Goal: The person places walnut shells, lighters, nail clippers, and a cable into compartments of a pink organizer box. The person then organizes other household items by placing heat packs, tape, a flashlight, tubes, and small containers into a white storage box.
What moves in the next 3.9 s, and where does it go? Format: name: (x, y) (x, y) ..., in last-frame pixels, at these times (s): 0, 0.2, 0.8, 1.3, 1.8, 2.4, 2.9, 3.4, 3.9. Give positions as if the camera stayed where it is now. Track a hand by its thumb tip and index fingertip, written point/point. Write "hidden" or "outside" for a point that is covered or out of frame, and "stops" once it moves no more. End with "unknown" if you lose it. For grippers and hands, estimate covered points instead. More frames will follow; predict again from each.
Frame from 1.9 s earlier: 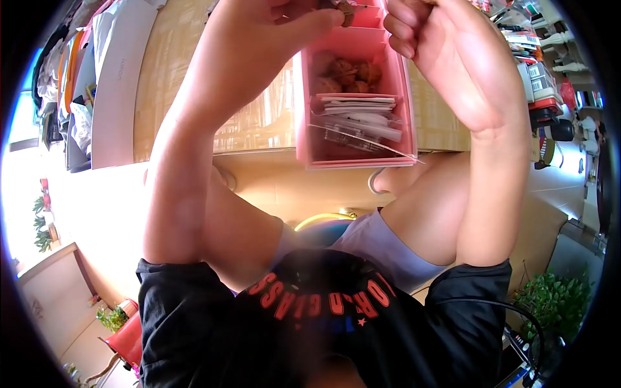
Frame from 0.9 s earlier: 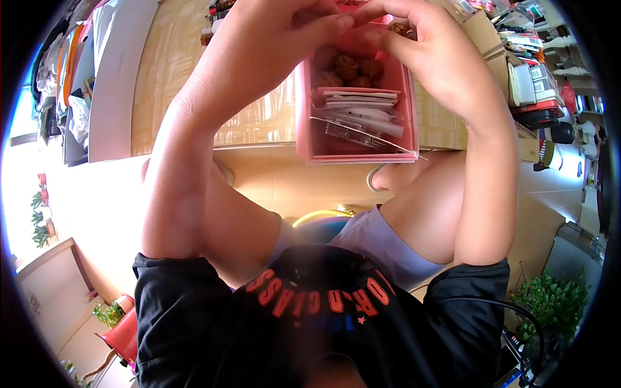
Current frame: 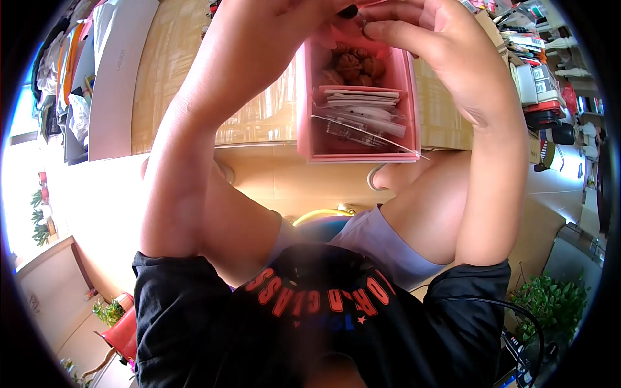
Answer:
handful of brown walnuts: hidden hidden hidden hidden hidden hidden (198, 51) (293, 7) (345, 39)
small dark walnut: (347, 12) (360, 25) hidden hidden hidden hidden hidden hidden hidden
left hand: outside/(331, 2) (342, 20)/(331, 20) (272, 37)/(278, 30) (241, 54)/(220, 30) (226, 98)/(227, 73) (210, 49)/(208, 53) (177, 14)/outside outside outside
right hand: (374, 26)/(357, 10) (384, 34)/(371, 13) (374, 50)/(368, 47) (292, 42)/(296, 36) (202, 127)/(182, 91) (226, 96)/(227, 80) (210, 90)/(208, 20) (408, 7)/outside (408, 36)/outside

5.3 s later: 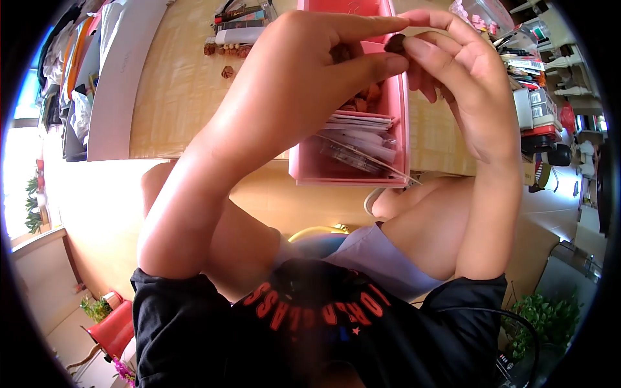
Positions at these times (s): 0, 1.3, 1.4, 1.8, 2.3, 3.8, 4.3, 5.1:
dark pitted walnut: hidden hidden hidden (341, 80) (366, 44) (368, 56) (364, 54) (398, 41)
reddish ridged walnut: hidden hidden hidden hidden hidden (250, 80) (329, 60) (350, 43)
handful of brown walnuts: (342, 53) (320, 71) (317, 81) (316, 91) hidden hidden hidden hidden
left hand: (394, 60)/(395, 38) (323, 27)/(366, 27) (307, 51)/(366, 29) (294, 105)/(345, 40) (296, 88)/(330, 46) (237, 45)/(266, 56) (313, 86)/(313, 36) (335, 71)/(312, 4)
right hand: (414, 41)/(401, 29) (375, 63)/(360, 42) (364, 72)/(349, 48) (355, 81)/(354, 70) (369, 54)/(375, 28) (402, 82)/(372, 27) (402, 69)/(367, 23) (420, 63)/(398, 17)

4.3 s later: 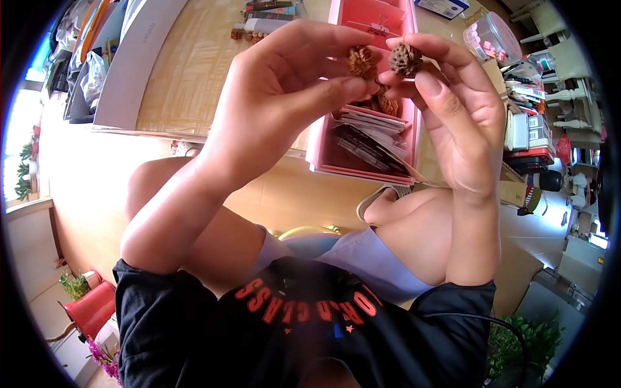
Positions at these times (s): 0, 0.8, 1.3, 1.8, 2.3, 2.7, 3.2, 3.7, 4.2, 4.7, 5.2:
small translucent white bottle: (264, 25) (264, 25) (264, 25) (264, 25) (264, 25) (264, 25) (260, 28) (245, 19) outside stops
dark pitted walnut: (405, 60) (431, 56) (432, 62) (449, 61) (411, 74) (392, 77) hidden hidden hidden hidden hidden
reddish ridged walnut: (362, 61) (385, 50) (396, 52) (382, 44) hidden hidden hidden (264, 42) stops
left hand: (356, 79)/(358, 38) (380, 69)/(365, 10) (389, 73)/(394, 21) (375, 56)/(390, 26) (314, 3)/(311, 4) (247, 32)/(254, 22) (240, 31)/(247, 16) (246, 28)/(244, 18) (232, 44)/(235, 33) (246, 56)/(250, 38) (236, 81)/(235, 65)
right hand: (430, 78)/(406, 36) (444, 76)/(430, 36) (443, 83)/(434, 41) (456, 75)/(451, 44) (427, 82)/(428, 62) (458, 69)/(443, 51) (360, 51)/(340, 40) (254, 31)/(240, 35) (226, 102)/(225, 60) (256, 92)/(266, 47) (267, 98)/(254, 72)

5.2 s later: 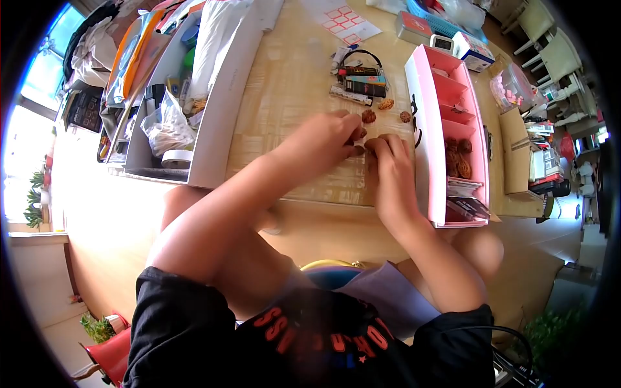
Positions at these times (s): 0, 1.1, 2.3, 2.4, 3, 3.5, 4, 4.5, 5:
left hand: (356, 151)/(354, 135) (492, 155)/(529, 148) (365, 157)/(366, 145) (367, 155)/(367, 147) (371, 152)/(364, 141) (478, 124)/(471, 113) (381, 142)/(378, 132) (454, 137)/(439, 121) (400, 86)/(390, 84)
right hand: (382, 167)/(371, 143) (541, 161)/(550, 143) (553, 158)/(545, 143) (552, 154)/(547, 144) (517, 157)/(506, 147) (490, 137)/(481, 118) (479, 153)/(477, 148) (460, 157)/(461, 118) (493, 146)/(491, 135)

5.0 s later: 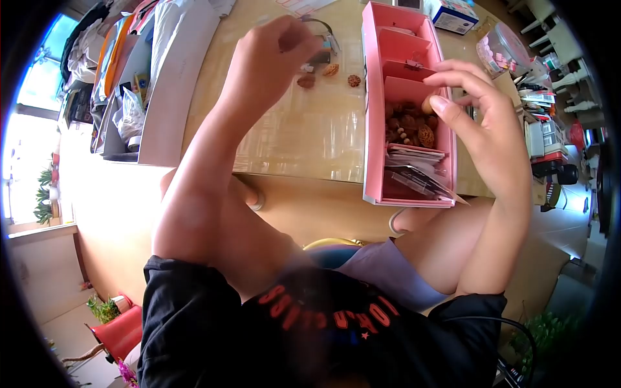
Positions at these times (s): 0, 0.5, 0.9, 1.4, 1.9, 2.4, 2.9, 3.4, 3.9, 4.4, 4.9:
orange-tan oval walnut: (331, 70) (364, 72) (398, 76) hidden hidden hidden hidden hidden hidden hidden hidden
left hand: (318, 45)/(312, 45) (334, 78)/(330, 64) (390, 93)/(385, 61) (355, 75)/(362, 65) (359, 58)/(356, 42) (347, 116)/(348, 87) (289, 94)/(295, 70) (280, 108)/(274, 88) (309, 93)/(295, 92) (393, 130)/(404, 119) (305, 82)/(308, 72)
right hand: (437, 98)/(439, 85) (432, 80)/(429, 79) (416, 93)/(409, 71) (449, 92)/(450, 89) (445, 85)/(439, 76) (443, 96)/(430, 90) (445, 104)/(433, 101) (436, 88)/(431, 81) (437, 81)/(431, 79) (440, 77)/(429, 74) (433, 78)/(427, 74)

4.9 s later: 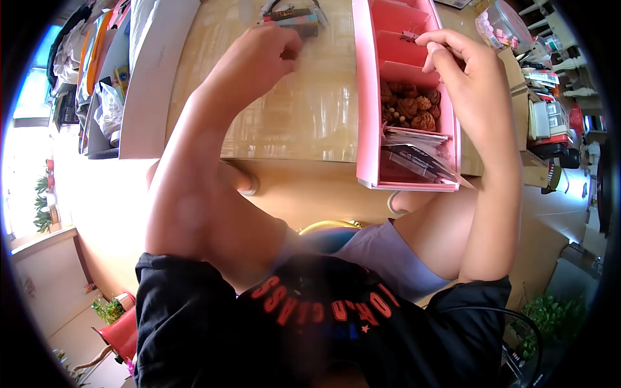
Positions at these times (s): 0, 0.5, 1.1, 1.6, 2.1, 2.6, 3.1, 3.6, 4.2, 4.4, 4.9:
small printed tube with black cap: (285, 40) (285, 40) (285, 40) (291, 43) (374, 26) (432, 47) (462, 37) (389, 121) (364, 131) stops
flat black rectangular case: (306, 30) (306, 30) (306, 30) (306, 30) (306, 30) (306, 30) (306, 30) (306, 30) (306, 30) (306, 30) (283, 51)
left hand: (290, 56)/(293, 46) (344, 51)/(335, 41) (269, 30)/(269, 25) (281, 53)/(279, 37) (346, 39)/(342, 17) (381, 81)/(386, 43) (368, 92)/(372, 75) (346, 149)/(347, 140) (267, 46)/(278, 43) (262, 35)/(267, 28) (277, 57)/(271, 48)
right hand: (433, 46)/(425, 43) (459, 37)/(440, 31) (446, 46)/(432, 41) (439, 42)/(427, 40) (408, 36)/(399, 24) (445, 57)/(444, 44) (474, 51)/(466, 37) (409, 116)/(403, 107) (406, 130)/(399, 130) (404, 125)/(387, 115) (410, 119)/(396, 102)

